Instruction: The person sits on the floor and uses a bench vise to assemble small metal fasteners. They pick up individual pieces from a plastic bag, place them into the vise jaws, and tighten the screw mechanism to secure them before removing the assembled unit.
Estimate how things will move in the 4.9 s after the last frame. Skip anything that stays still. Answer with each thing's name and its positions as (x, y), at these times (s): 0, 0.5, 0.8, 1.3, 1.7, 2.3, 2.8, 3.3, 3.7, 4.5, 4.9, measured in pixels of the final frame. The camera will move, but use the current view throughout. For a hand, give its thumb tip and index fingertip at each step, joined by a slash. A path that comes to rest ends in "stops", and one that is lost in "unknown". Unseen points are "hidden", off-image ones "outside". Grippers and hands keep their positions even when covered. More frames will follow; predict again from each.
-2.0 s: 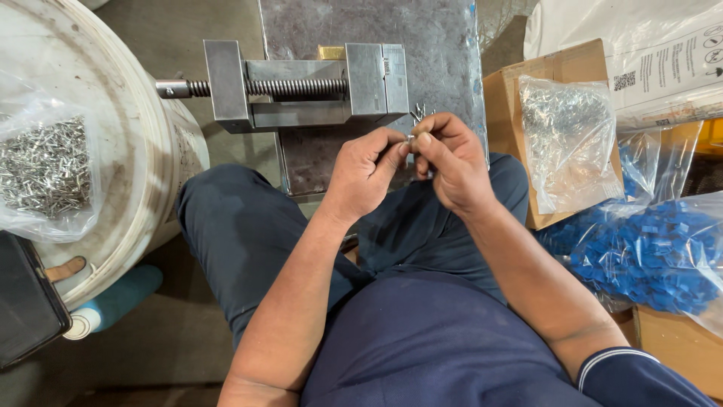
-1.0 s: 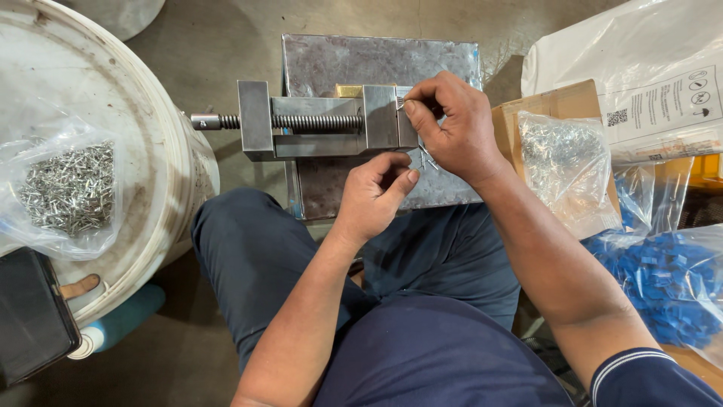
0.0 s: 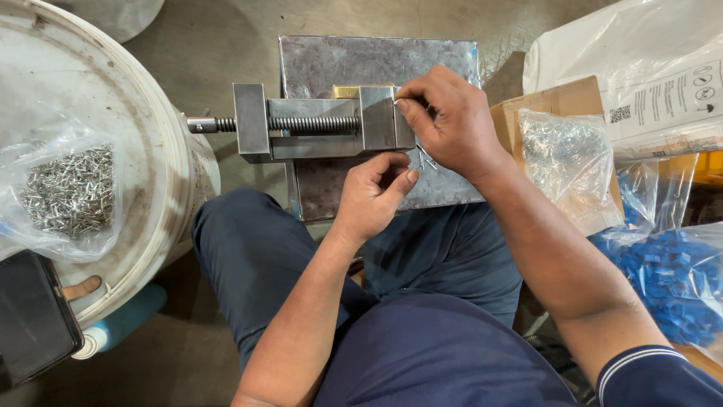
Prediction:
small metal pin: hidden hidden (436, 162) (425, 162) (419, 174) (423, 164) (399, 106) hidden hidden hidden hidden
small metal pin: hidden hidden hidden hidden hidden hidden hidden hidden (424, 164) (415, 168) (400, 103)
right hand: (402, 101)/(405, 94) (459, 154)/(460, 147) (438, 168)/(439, 158) (429, 163)/(430, 159) (428, 164)/(428, 159) (430, 163)/(433, 158) (407, 104)/(411, 98) (438, 157)/(440, 147) (429, 170)/(429, 162) (421, 165)/(425, 160) (410, 102)/(414, 98)

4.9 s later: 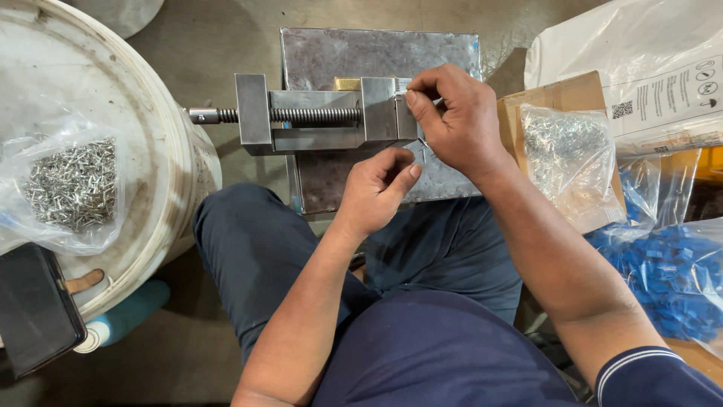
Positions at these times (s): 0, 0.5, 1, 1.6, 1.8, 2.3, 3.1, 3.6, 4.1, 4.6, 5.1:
small metal pin: hidden hidden hidden (426, 151) (427, 150) (416, 164) (400, 95) hidden hidden hidden hidden
right hand: (411, 93)/(415, 89) (408, 97)/(410, 90) (438, 153)/(439, 143) (430, 155)/(431, 147) (431, 154)/(436, 150) (426, 164)/(427, 159) (408, 93)/(409, 88) (439, 134)/(439, 125) (427, 141)/(426, 136) (422, 148)/(422, 143) (435, 157)/(431, 160)

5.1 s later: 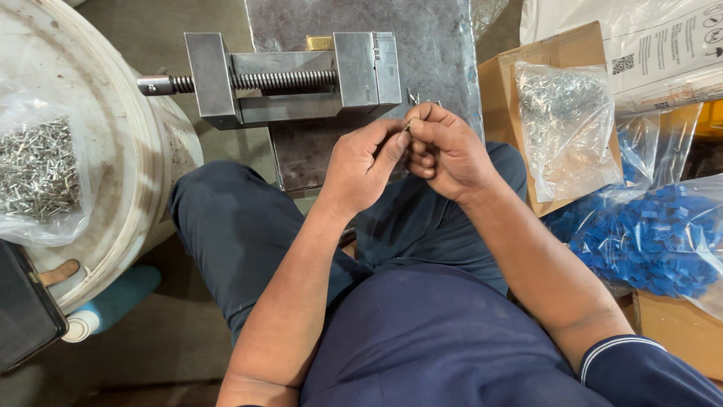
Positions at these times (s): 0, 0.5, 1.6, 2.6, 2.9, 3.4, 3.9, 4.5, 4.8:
small metal pin: (407, 127) (398, 97) hidden hidden hidden hidden hidden hidden hidden
small metal pin: hidden hidden hidden hidden (406, 138) (400, 129) (384, 59) (380, 58) hidden
left hand: (403, 136)/(404, 129) (398, 131)/(399, 133) (397, 135)/(397, 129) (397, 136)/(396, 128) (399, 137)/(398, 127) (400, 136)/(399, 144) (405, 135)/(400, 133) stops
right hand: (421, 122)/(417, 125) (410, 95)/(413, 90) (420, 110)/(411, 92) (412, 144)/(409, 139) (411, 141)/(416, 140) (409, 132)/(410, 125) (396, 54)/(399, 49) (404, 62)/(404, 48) (459, 96)/(460, 89)

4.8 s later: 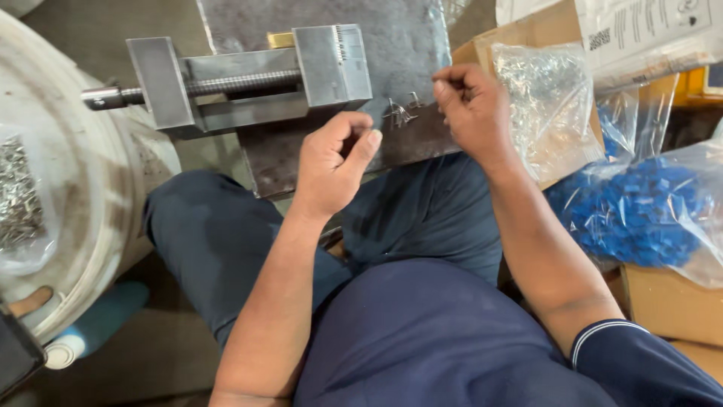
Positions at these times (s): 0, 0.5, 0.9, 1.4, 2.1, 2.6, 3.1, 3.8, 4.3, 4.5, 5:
small metal pin: hidden hidden hidden (412, 91) (381, 120) (381, 121) (380, 115) (353, 55) stops
left hand: (376, 136)/(371, 131) (378, 136)/(371, 136) (380, 136)/(374, 136) (382, 135)/(376, 130) (378, 130)/(378, 125) (376, 130)/(377, 124) (377, 128)/(376, 122) stops
right hand: (434, 86)/(435, 77) (419, 94)/(416, 80) (419, 89)/(418, 78) (419, 83)/(423, 80) (394, 117)/(391, 111) (390, 123)/(389, 117) (385, 114)/(388, 106) (364, 52)/(369, 45) (361, 50)/(365, 43) (359, 53)/(360, 48) (356, 56)/(356, 46)

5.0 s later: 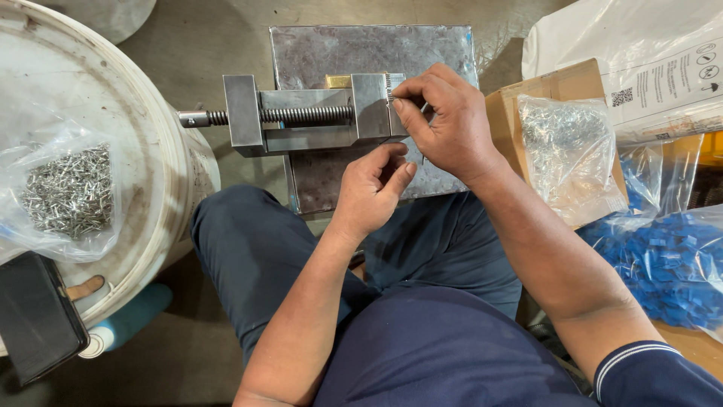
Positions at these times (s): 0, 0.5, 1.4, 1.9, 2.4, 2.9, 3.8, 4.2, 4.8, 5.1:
small metal pin: hidden hidden (431, 154) (416, 165) (417, 139) (397, 103) (398, 99) (398, 99) (399, 105) (396, 99)
left hand: (414, 167)/(407, 154) (405, 165)/(403, 155) (420, 169)/(411, 155) (420, 174)/(420, 170) (412, 165)/(416, 161) stops
right hand: (398, 101)/(399, 93) (443, 148)/(447, 140) (435, 160)/(440, 152) (423, 167)/(423, 160) (426, 138)/(429, 132) (406, 102)/(414, 101) (406, 99)/(414, 97) (406, 97)/(414, 95) (407, 104)/(410, 99) (404, 99)/(407, 92)

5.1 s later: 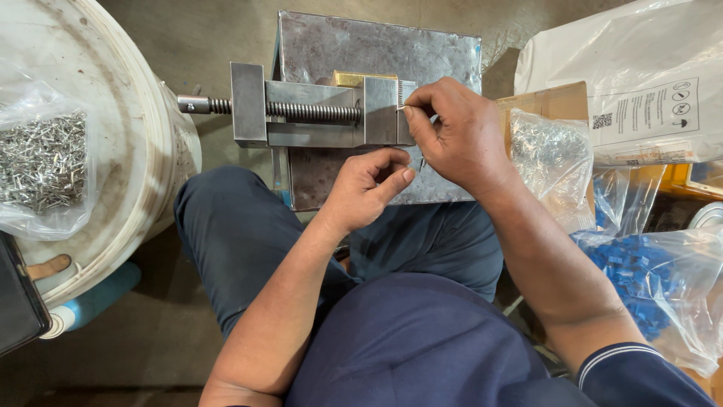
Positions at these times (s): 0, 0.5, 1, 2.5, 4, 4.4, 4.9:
small metal pin: hidden hidden hidden (414, 175) (399, 112) stops
right hand: (409, 110)/(412, 104) (411, 111)/(412, 98) (446, 171)/(449, 164) (423, 172)/(426, 169) (408, 110)/(414, 108) stops

